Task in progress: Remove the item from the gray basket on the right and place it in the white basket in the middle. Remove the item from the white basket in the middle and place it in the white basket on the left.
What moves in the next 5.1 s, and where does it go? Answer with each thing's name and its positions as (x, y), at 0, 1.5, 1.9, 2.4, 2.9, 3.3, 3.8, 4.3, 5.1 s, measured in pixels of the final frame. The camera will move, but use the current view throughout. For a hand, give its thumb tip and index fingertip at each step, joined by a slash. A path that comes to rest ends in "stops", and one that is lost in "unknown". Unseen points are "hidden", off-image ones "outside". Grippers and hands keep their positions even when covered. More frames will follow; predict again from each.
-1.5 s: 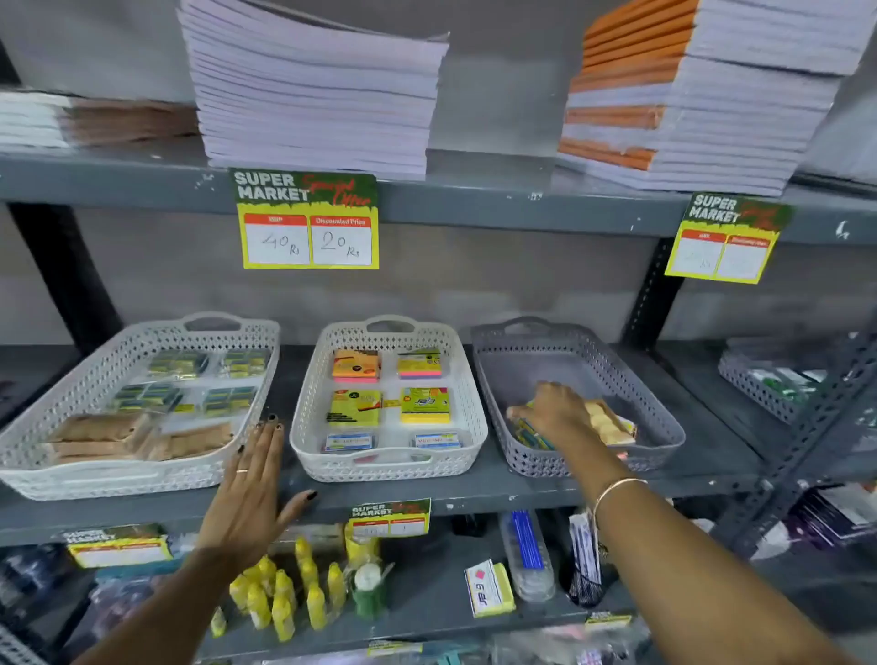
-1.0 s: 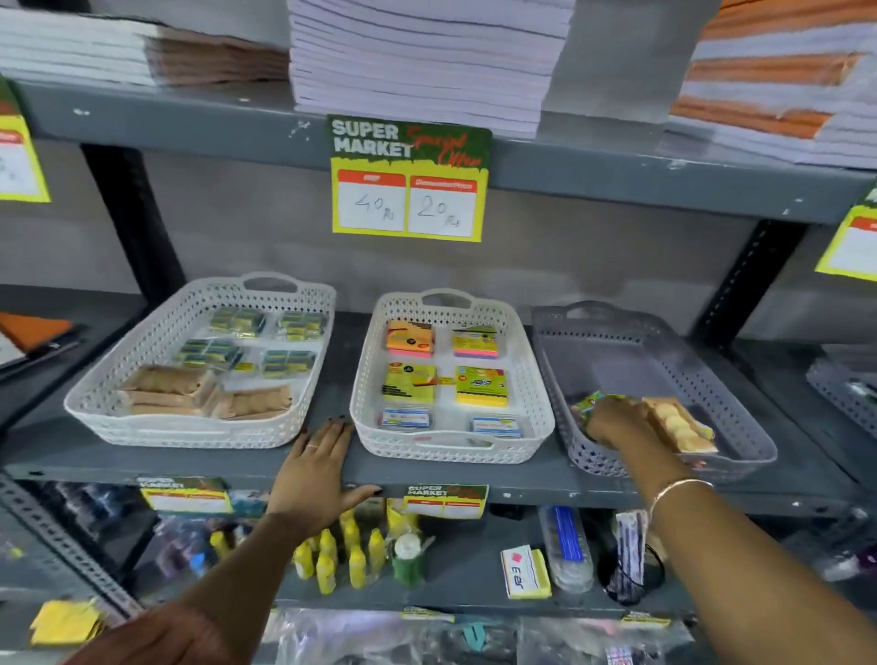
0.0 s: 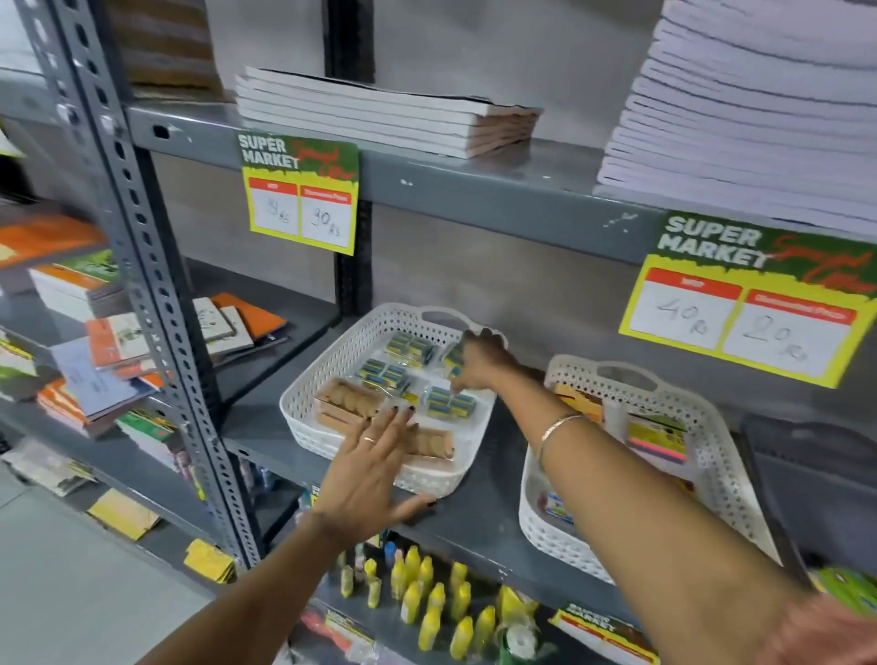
green sticky note pack: (843, 587) (852, 621) (861, 628) (732, 418) (565, 457) (575, 461) stops
clear pin box with blue label: hidden hidden hidden outside outside outside outside (827, 502) (707, 563)
left hand: (435, 495)/(408, 435) (441, 486)/(401, 436) (438, 483)/(397, 437) (436, 482)/(397, 439) (436, 478)/(397, 435) (435, 477)/(398, 434) (439, 479)/(400, 437) stops
right hand: (450, 390)/(464, 345) (807, 582)/(827, 578) (812, 616)/(823, 595) (692, 436)/(721, 420) (560, 482)/(565, 442) (596, 436)/(612, 415) outside (817, 521)/(848, 501) (685, 532)/(692, 495)

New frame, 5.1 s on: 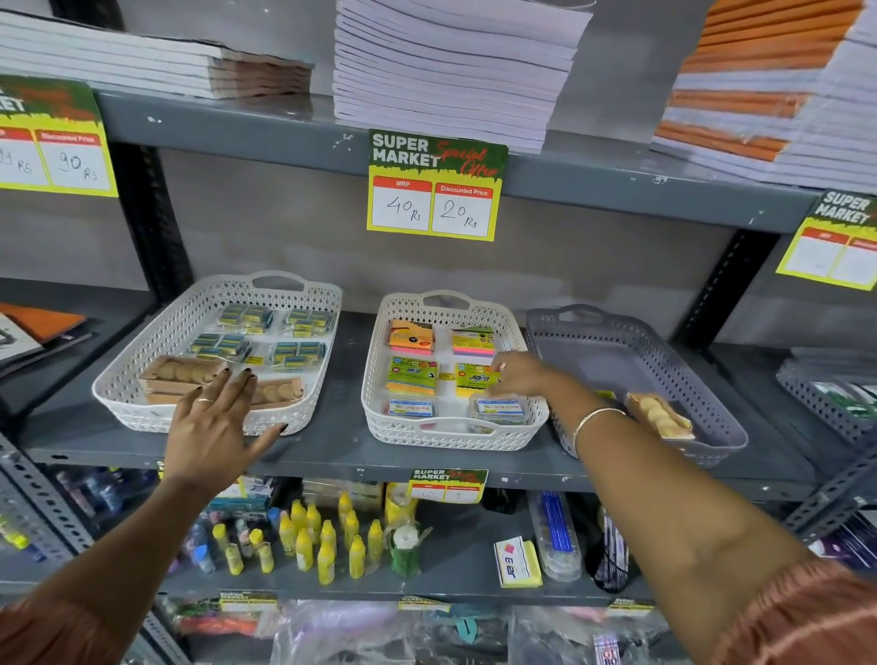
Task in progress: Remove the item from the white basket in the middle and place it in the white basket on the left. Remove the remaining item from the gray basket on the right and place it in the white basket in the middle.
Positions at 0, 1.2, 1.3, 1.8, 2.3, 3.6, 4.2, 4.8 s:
tan wooden box pack: (660, 417) (506, 305) (463, 292) (253, 380) (266, 385) stops
pink sticky note pack with white label: hidden hidden hidden hidden hidden (633, 426) (512, 329) (464, 371)
left hand: (283, 411)/(241, 393) (280, 405)/(242, 381) (259, 401)/(217, 374) (228, 417)/(191, 367) (241, 412)/(199, 362) (387, 459)/(349, 428) (384, 461)/(345, 436) (380, 460)/(344, 435)
right hand: (489, 394)/(494, 370) (516, 310)/(537, 296) (454, 306)/(476, 283) (245, 396)/(265, 367) (274, 370)/(280, 337) (635, 408)/(666, 411) (498, 332)/(534, 313) (450, 382)/(490, 351)

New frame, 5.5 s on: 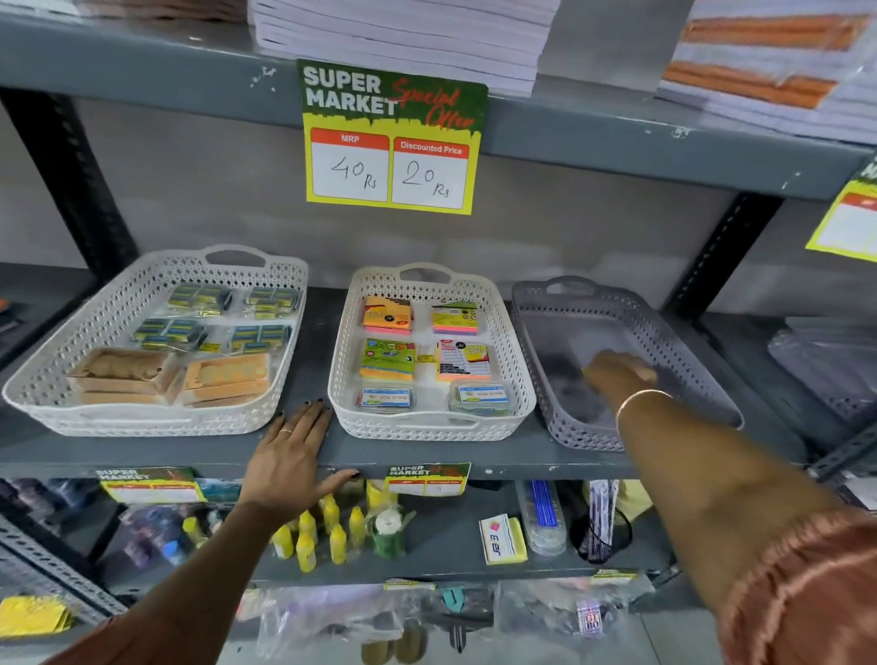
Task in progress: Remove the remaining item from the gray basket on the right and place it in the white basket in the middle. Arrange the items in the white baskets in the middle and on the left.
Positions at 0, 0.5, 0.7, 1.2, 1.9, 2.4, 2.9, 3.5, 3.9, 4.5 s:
tan wooden box pack: (227, 376) (227, 376) (227, 376) (227, 376) (227, 376) (227, 376) (227, 376) (227, 376) (227, 376) (206, 379)
clear pin box with blue label: (604, 368) (575, 337) (455, 312) (371, 383) (392, 389) (397, 387) (386, 386) stops
brown wooden box pack: (125, 369) (125, 369) (125, 369) (125, 369) (125, 369) (125, 369) (125, 369) (125, 369) (125, 369) (147, 377)
left hand: (356, 456)/(316, 422) (359, 453)/(317, 423) (358, 454)/(317, 426) (357, 458)/(318, 424) (403, 367)/(384, 314) (391, 407)/(392, 376) (397, 367)/(399, 323) (393, 376)/(395, 342) unknown
right hand: (603, 384)/(616, 370) (577, 348)/(591, 337) (448, 328)/(451, 322) (364, 400)/(369, 368) (469, 409)/(453, 368) (470, 409)/(454, 376) (462, 379)/(456, 334) (458, 383)/(451, 334) (379, 303)/(387, 254) (219, 402)/(207, 353)

